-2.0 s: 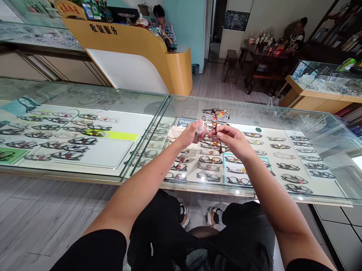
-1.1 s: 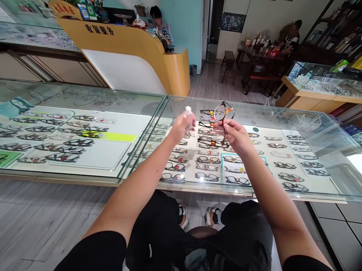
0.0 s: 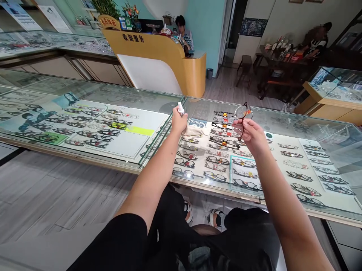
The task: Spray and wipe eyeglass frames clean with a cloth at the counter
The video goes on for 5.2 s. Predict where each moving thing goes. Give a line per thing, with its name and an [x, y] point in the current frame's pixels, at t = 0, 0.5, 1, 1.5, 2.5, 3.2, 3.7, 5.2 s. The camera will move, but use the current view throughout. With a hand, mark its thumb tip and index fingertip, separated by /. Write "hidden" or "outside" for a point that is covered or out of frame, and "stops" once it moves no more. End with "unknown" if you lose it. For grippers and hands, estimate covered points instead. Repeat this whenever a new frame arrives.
dark red round eyeglasses: [241, 121] [241, 121] [242, 121] [241, 122] [242, 122] [257, 117] [246, 122] [257, 118]
cream cleaning cloth: [193, 132] [197, 131] [196, 124] [209, 126] [233, 134] [238, 137] [237, 141] [239, 135]
left hand: [186, 115]/[180, 108] [195, 134]/[199, 128] [192, 114]/[193, 116] [207, 116]/[207, 111] [226, 129]/[222, 124] [224, 131]/[221, 139] [229, 136]/[230, 135] [229, 134]/[228, 133]
right hand: [243, 122]/[240, 123] [243, 122]/[241, 122] [243, 122]/[241, 123] [246, 122]/[240, 124] [246, 125]/[242, 125] [262, 120]/[257, 121] [252, 126]/[246, 127] [263, 120]/[258, 122]

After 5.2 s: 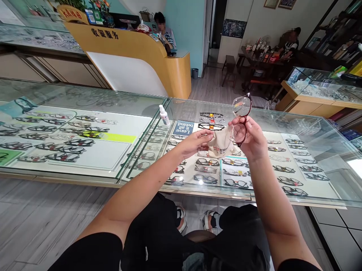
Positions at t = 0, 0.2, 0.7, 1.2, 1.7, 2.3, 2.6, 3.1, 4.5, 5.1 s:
dark red round eyeglasses: [241, 120] [246, 116] [250, 113] [253, 115] [244, 118] [254, 114] [252, 114] [217, 131] [209, 137] [208, 137]
cream cleaning cloth: [221, 142] [219, 136] [219, 135] [218, 134] [227, 145] [216, 130] [206, 128] [207, 126] [210, 131] [208, 130]
left hand: [215, 136]/[215, 136] [209, 130]/[205, 129] [207, 126]/[206, 132] [204, 125]/[197, 132] [225, 160]/[223, 153] [204, 125]/[203, 127] [200, 120]/[197, 123] [202, 122]/[206, 130] [207, 126]/[206, 132] [207, 127]/[205, 130]
right hand: [246, 122]/[242, 124] [250, 119]/[246, 120] [254, 117]/[251, 116] [258, 117]/[253, 117] [249, 120]/[244, 121] [260, 115]/[255, 115] [254, 116]/[250, 117] [217, 135]/[217, 137] [205, 145]/[203, 142] [206, 143]/[202, 140]

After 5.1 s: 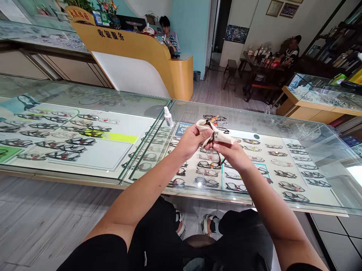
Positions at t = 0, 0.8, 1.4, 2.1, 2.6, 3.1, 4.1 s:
dark red round eyeglasses: [214, 140] [216, 137] [226, 137] [228, 141] [225, 135] stops
cream cleaning cloth: [214, 133] [210, 131] [210, 119] [215, 132] [225, 155] stops
left hand: [213, 131]/[211, 134] [208, 123]/[209, 132] [211, 139]/[217, 126] [216, 139]/[212, 142] [226, 146]/[217, 148] [225, 143]/[219, 149] [225, 143]/[226, 145]
right hand: [212, 146]/[207, 143] [216, 142]/[214, 142] [229, 136]/[224, 140] [230, 134]/[225, 143] [225, 135]/[221, 137] stops

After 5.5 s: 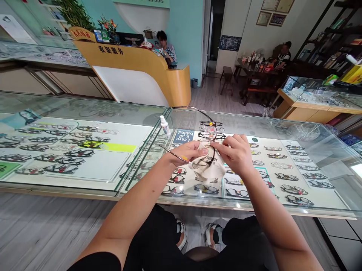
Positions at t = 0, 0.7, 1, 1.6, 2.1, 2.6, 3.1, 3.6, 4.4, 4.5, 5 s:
dark red round eyeglasses: [213, 142] [212, 142] [237, 124] [230, 137] [223, 141] [219, 141] stops
cream cleaning cloth: [208, 164] [205, 164] [206, 146] [215, 146] [215, 151] [214, 151] [212, 150] [217, 152] [216, 153] stops
left hand: [212, 152]/[207, 156] [210, 149]/[207, 156] [203, 135]/[203, 141] [215, 145]/[214, 148] [218, 151]/[219, 155] [219, 148]/[220, 148] [221, 151]/[217, 150] [216, 148]/[217, 152] [218, 149]/[217, 149] [219, 152]/[218, 149] [213, 142]/[214, 151]
right hand: [217, 145]/[209, 144] [218, 145]/[211, 145] [235, 135]/[231, 134] [231, 138]/[232, 143] [223, 143]/[223, 146] [219, 144]/[220, 148] [221, 141]/[221, 145] [223, 138]/[221, 141] [223, 137]/[220, 140] [223, 138]/[220, 141] [221, 140]/[219, 143]

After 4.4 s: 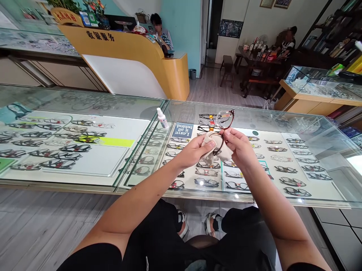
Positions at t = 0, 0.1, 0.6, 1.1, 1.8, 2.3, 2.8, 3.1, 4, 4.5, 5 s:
dark red round eyeglasses: [221, 132] [221, 132] [219, 133] [216, 134] [217, 133] [215, 134] [224, 134] [228, 137] [218, 140] [215, 143] [214, 143]
cream cleaning cloth: [217, 148] [216, 147] [214, 147] [208, 144] [208, 143] [204, 151] [200, 139] [203, 128] [208, 140] [206, 140] [204, 142]
left hand: [218, 143]/[218, 143] [220, 146]/[218, 142] [214, 136]/[214, 145] [213, 133]/[213, 144] [211, 132]/[211, 143] [209, 135]/[210, 148] [199, 124]/[204, 133] [205, 129]/[208, 132] [216, 141]/[212, 138] [217, 143]/[210, 139] [210, 131]/[205, 141]
right hand: [224, 131]/[221, 133] [224, 131]/[220, 135] [222, 133]/[220, 136] [217, 137]/[216, 137] [220, 134]/[218, 138] [222, 137]/[211, 134] [239, 130]/[232, 127] [230, 132]/[227, 132] [217, 141]/[217, 142] [212, 145]/[215, 150] [212, 145]/[216, 149]

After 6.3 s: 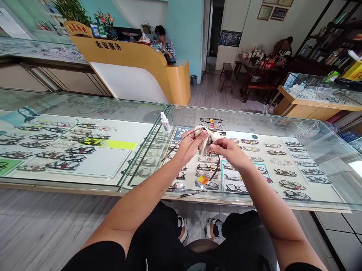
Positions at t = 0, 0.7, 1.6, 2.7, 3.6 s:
dark red round eyeglasses: [213, 144] [226, 133] [240, 123] [218, 130] [219, 132]
cream cleaning cloth: [206, 139] [183, 122] hidden hidden hidden
left hand: [208, 132]/[204, 138] [185, 118]/[186, 121] [188, 125]/[188, 126] [197, 129]/[196, 126] [207, 140]/[215, 140]
right hand: [210, 145]/[212, 150] [229, 130]/[227, 134] [241, 122]/[239, 123] [223, 130]/[222, 132] [226, 128]/[226, 133]

